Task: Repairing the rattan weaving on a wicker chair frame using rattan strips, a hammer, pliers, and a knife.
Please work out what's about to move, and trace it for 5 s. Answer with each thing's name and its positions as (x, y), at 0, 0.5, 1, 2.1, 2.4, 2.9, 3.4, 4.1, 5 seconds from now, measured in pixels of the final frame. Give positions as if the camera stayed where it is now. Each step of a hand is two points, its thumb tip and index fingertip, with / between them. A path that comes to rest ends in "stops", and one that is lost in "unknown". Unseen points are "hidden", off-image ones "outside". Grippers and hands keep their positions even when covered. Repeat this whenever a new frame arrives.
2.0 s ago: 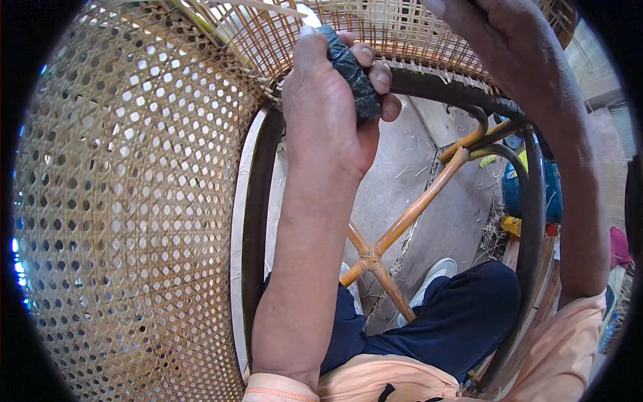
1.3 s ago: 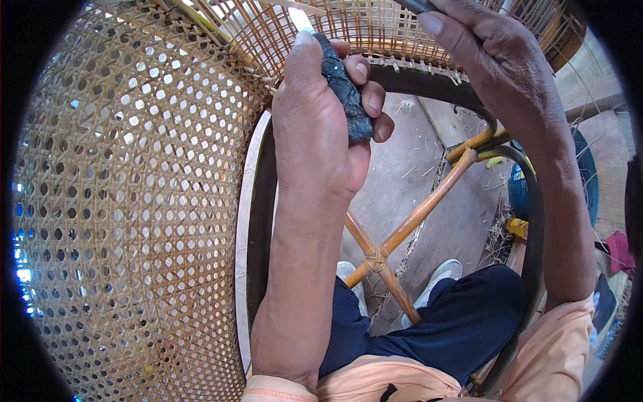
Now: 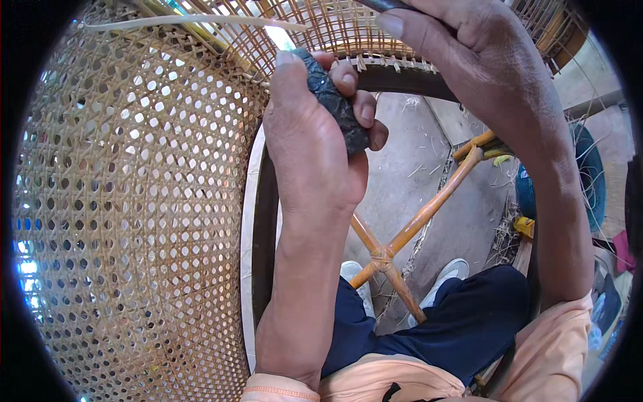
knife with dark wrapped handle: (318, 80) (314, 83) (304, 89) (295, 95) (299, 95) (353, 92) (312, 96) (309, 106) (343, 93)
hammer with blue grip: (387, 4) (370, 9) (352, 15) (349, 7) (334, 13) (382, 11) (373, 23) (358, 31) (400, 16)
left hand: (294, 54)/(331, 60) (291, 57)/(327, 62) (282, 60)/(316, 67) (265, 72)/(303, 73) (259, 73)/(302, 74) (329, 72)/(365, 77) (273, 74)/(324, 77) (267, 85)/(319, 88) (317, 74)/(353, 79)
right hand: (403, 15)/(409, 20) (409, 12)/(414, 23) (381, 28)/(399, 35) (368, 21)/(384, 40) (354, 34)/(364, 43) (402, 30)/(399, 25) (395, 40)/(392, 40) (384, 49)/(392, 52) (417, 47)/(409, 28)

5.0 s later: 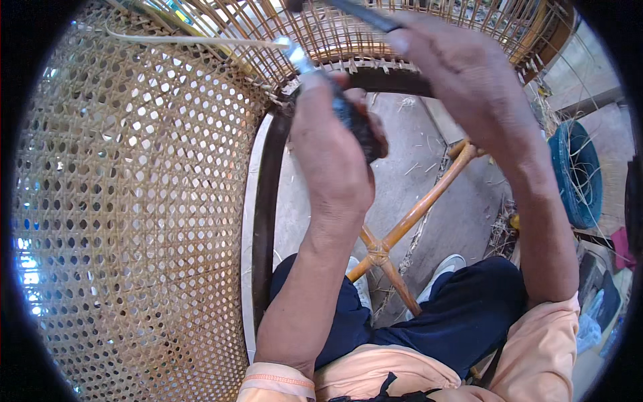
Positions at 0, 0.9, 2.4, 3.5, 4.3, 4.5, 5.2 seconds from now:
knife with dark wrapped handle: (334, 93) (367, 68) (336, 72) (327, 74) (384, 66) (378, 74) (360, 65)
hammer with blue grip: (382, 22) outside outside (404, 12) (445, 20) (450, 11) outside
left hand: (309, 77)/(343, 81) (352, 43)/(380, 53) (320, 48)/(349, 57) (312, 51)/(341, 59) (371, 44)/(395, 57) (366, 48)/(391, 62) (346, 43)/(372, 54)
right hand: (396, 50)/(392, 33) (432, 10)/outside (397, 3)/(410, 10) (408, 42)/(412, 21) (452, 35)/(449, 18) (457, 24)/(456, 27) outside/(436, 4)

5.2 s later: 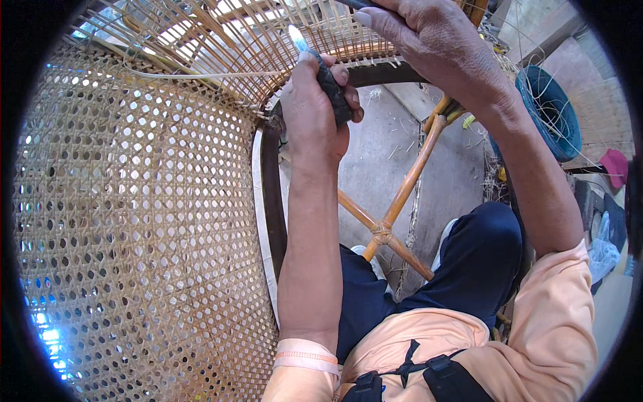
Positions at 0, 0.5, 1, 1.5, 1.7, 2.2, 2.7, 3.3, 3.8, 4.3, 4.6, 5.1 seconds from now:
knife with dark wrapped handle: (323, 72) (322, 80) (302, 77) (300, 61) (325, 53) (333, 27) (318, 24) (273, 69) (283, 58) outside (481, 2) (487, 5)
hammer with blue grip: (362, 4) (393, 31) (409, 172) (387, 182) stops
left hand: (308, 58)/(330, 62) (300, 62)/(322, 67) (307, 79)/(315, 82) (305, 66)/(308, 65) (312, 59)/(314, 51) (263, 58)/(260, 37) (298, 88)/(294, 68) (384, 180)/(378, 176) (386, 179)/(381, 179) (334, 92)/(333, 73) (282, 54)/(280, 28) (278, 56)/(287, 30)
right hand: (367, 8)/(367, 11) (397, 51)/(399, 40) (374, 175)/(373, 175) (336, 83)/(320, 121) (353, 78)/(352, 109) (354, 25)/(352, 13) (342, 29)/(343, 28) (283, 66)/(294, 62) (300, 63)/(313, 64) (455, 11)/(465, 5) (473, 14)/(485, 6) (472, 20)/outside

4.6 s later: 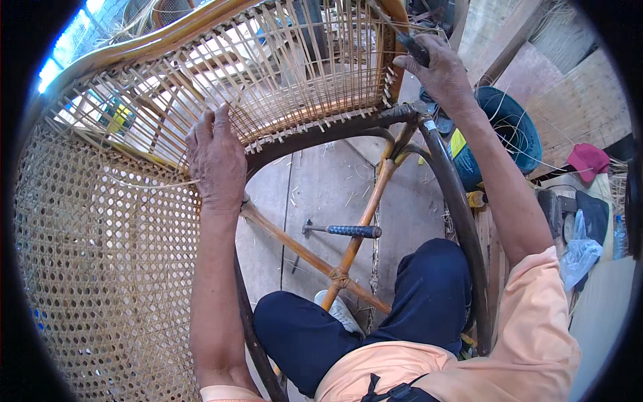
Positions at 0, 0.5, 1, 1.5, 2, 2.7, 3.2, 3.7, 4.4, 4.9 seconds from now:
knife with dark wrapped handle: (406, 42) (417, 41) (417, 40) (415, 43) (410, 46) (409, 49) (352, 120) (291, 101) (259, 173) (263, 154)
hammer with blue grip: (342, 230) (342, 230) (342, 230) (342, 230) (342, 230) (342, 230) (342, 230) (342, 230) (348, 231) (352, 188)
left hand: (226, 132)/(221, 108) (224, 133)/(228, 110) (252, 112)/(264, 86) (316, 95)/(329, 70) (340, 93)/(358, 66) (347, 99)/(362, 69) (371, 243)/(364, 230) (372, 231)/(362, 230) (260, 172)/(269, 172) (269, 155)/(280, 153)
right hand: (397, 59)/(411, 45) (402, 62)/(414, 35) (404, 65)/(408, 40) (404, 60)/(403, 27) (401, 61)/(395, 31) (401, 59)/(398, 29) (364, 141)/(375, 125) (312, 135)/(318, 126) (334, 234)/(338, 224) (367, 203)/(361, 194)

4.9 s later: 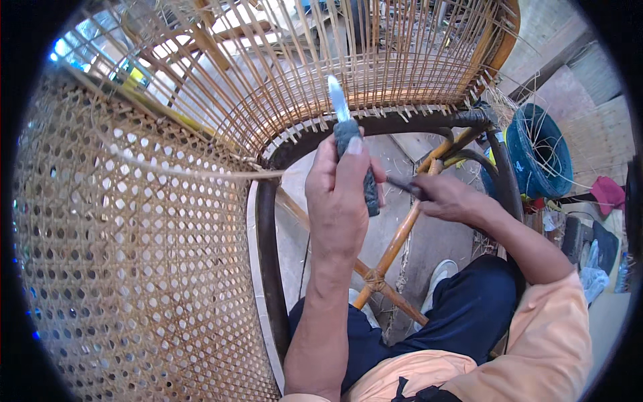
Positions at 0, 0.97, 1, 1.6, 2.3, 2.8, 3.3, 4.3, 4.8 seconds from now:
knife with dark wrapped handle: (348, 137) (371, 109) (370, 110) (357, 115) (344, 121) (391, 122) (384, 116) (424, 116) (429, 111)
hammer with blue grip: (410, 188) (459, 100) (466, 95) (441, 101) (443, 83) (487, 96) (461, 107) (509, 95) (508, 88)
left hand: (360, 141)/(367, 139) (380, 108)/(389, 115) (379, 110)/(388, 117) (365, 113)/(378, 128) (349, 118)/(361, 129) (399, 126)/(403, 130) (392, 116)/(399, 129) (436, 118)/(435, 129) (442, 115)/(444, 127)
right hand: (423, 207)/(416, 195) (467, 106)/(464, 87) (468, 106)/(465, 87) (448, 109)/(440, 86) (444, 101)/(437, 82) (491, 112)/(479, 89) (469, 111)/(461, 98) (512, 109)/(503, 95) (508, 105)/(503, 93)

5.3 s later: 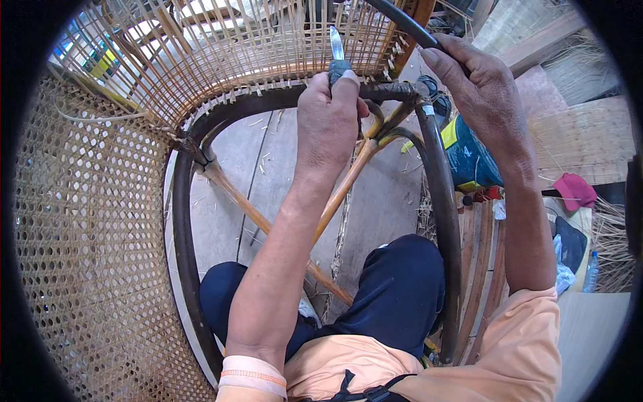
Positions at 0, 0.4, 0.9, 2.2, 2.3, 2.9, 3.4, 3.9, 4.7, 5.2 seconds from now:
knife with dark wrapped handle: (341, 72) (347, 73) (355, 74) (375, 71) (374, 71) (388, 77) (389, 74) (270, 83) (236, 93) (236, 82)
hammer with blue grip: (426, 40) (429, 43) (440, 51) (446, 67) (443, 71) (465, 66) (448, 81) (379, 56) (340, 59) (296, 63)
left hand: (352, 76)/(356, 90) (358, 77)/(360, 91) (368, 80)/(368, 90) (387, 73)/(386, 86) (386, 74)/(386, 87) (402, 82)/(398, 94) (395, 81)/(392, 96) (282, 87)/(289, 100) (244, 91)/(257, 100) (244, 78)/(257, 88)
right hand: (431, 55)/(428, 48) (430, 59)/(430, 53) (441, 67)/(442, 65) (452, 79)/(450, 83) (449, 82)/(450, 85) (464, 84)/(462, 69) (453, 94)/(450, 79) (380, 71)/(382, 59) (341, 73)/(348, 65) (294, 77)/(304, 64)

